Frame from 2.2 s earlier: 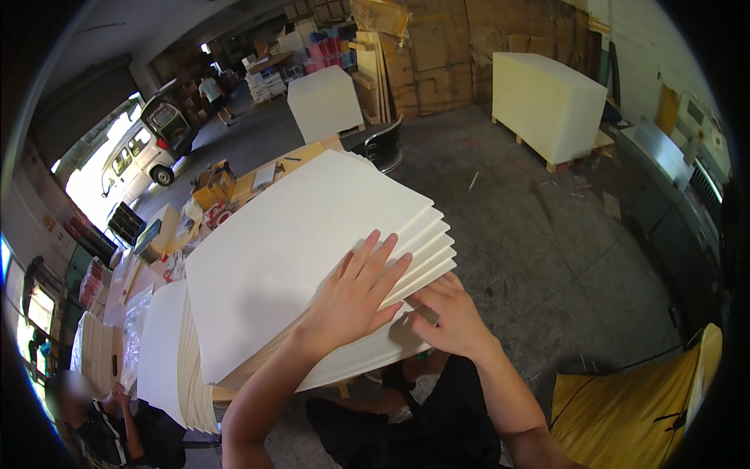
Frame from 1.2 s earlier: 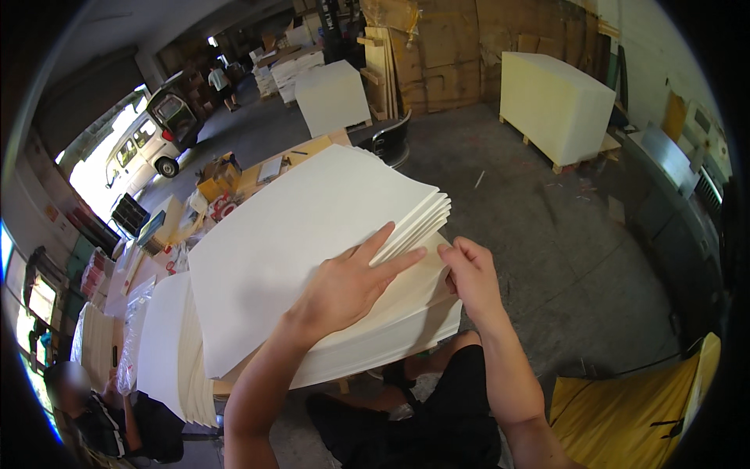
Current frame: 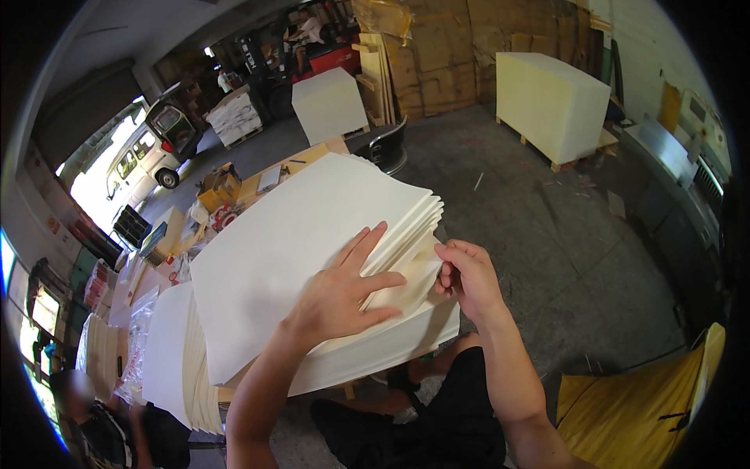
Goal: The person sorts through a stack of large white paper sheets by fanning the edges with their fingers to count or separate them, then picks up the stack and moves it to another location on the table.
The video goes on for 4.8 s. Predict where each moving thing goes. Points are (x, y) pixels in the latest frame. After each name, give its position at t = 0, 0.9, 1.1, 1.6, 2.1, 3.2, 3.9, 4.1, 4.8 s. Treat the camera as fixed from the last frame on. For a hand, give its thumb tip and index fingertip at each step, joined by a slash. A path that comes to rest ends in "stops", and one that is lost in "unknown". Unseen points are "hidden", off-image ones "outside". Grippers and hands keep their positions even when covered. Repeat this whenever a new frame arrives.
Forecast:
left hand: (388, 307)/(404, 280) (395, 316)/(406, 281) (390, 303)/(406, 277) (394, 319)/(404, 284) (397, 322)/(421, 282) (389, 293)/(390, 239) (394, 322)/(402, 279) (390, 320)/(401, 278) (393, 319)/(400, 287)
right hand: (436, 243)/(449, 268) (443, 243)/(450, 267) (444, 246)/(452, 271) (440, 246)/(450, 269) (413, 327)/(401, 304) (446, 249)/(455, 273) stops

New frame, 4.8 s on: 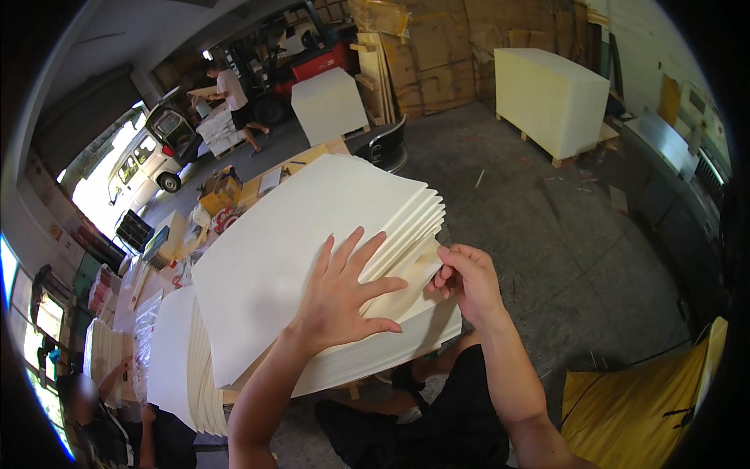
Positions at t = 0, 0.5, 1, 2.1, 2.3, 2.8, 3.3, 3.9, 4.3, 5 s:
fanned stack of large white paper sheets: (311, 252) (311, 256) (311, 256) (313, 256) (312, 258) (281, 278) (282, 275) (265, 299) (268, 286) (145, 351)
left hand: (394, 319)/(401, 287) (389, 310)/(402, 284) (392, 325)/(397, 288) (389, 321)/(399, 291) (388, 320)/(401, 289) (364, 324)/(363, 276) (368, 355)/(333, 326) (206, 358)/(219, 325) (224, 319)/(232, 306) (156, 404)/(150, 395)
right hand: (442, 247)/(450, 271) (448, 245)/(450, 274) (440, 248)/(445, 272) (474, 261)/(479, 272) (403, 331)/(401, 306) (399, 325)/(398, 292) (390, 261)/(377, 261) (417, 267)/(408, 260) (419, 270)/(408, 267) (189, 291)/(192, 277)

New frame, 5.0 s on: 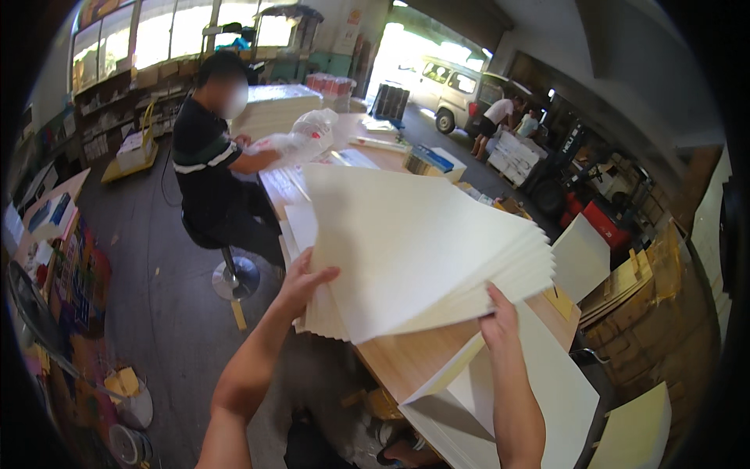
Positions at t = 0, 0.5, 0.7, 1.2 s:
fanned stack of large white paper sheets: (412, 250) (358, 244) (376, 244) (378, 253)
left hand: (336, 271)/(335, 248) (295, 259)/(295, 254) (306, 255)/(308, 253) (270, 299)/(273, 292)
right hand: (488, 285)/(490, 274) (411, 276)/(408, 276) (426, 278)/(423, 280) outside

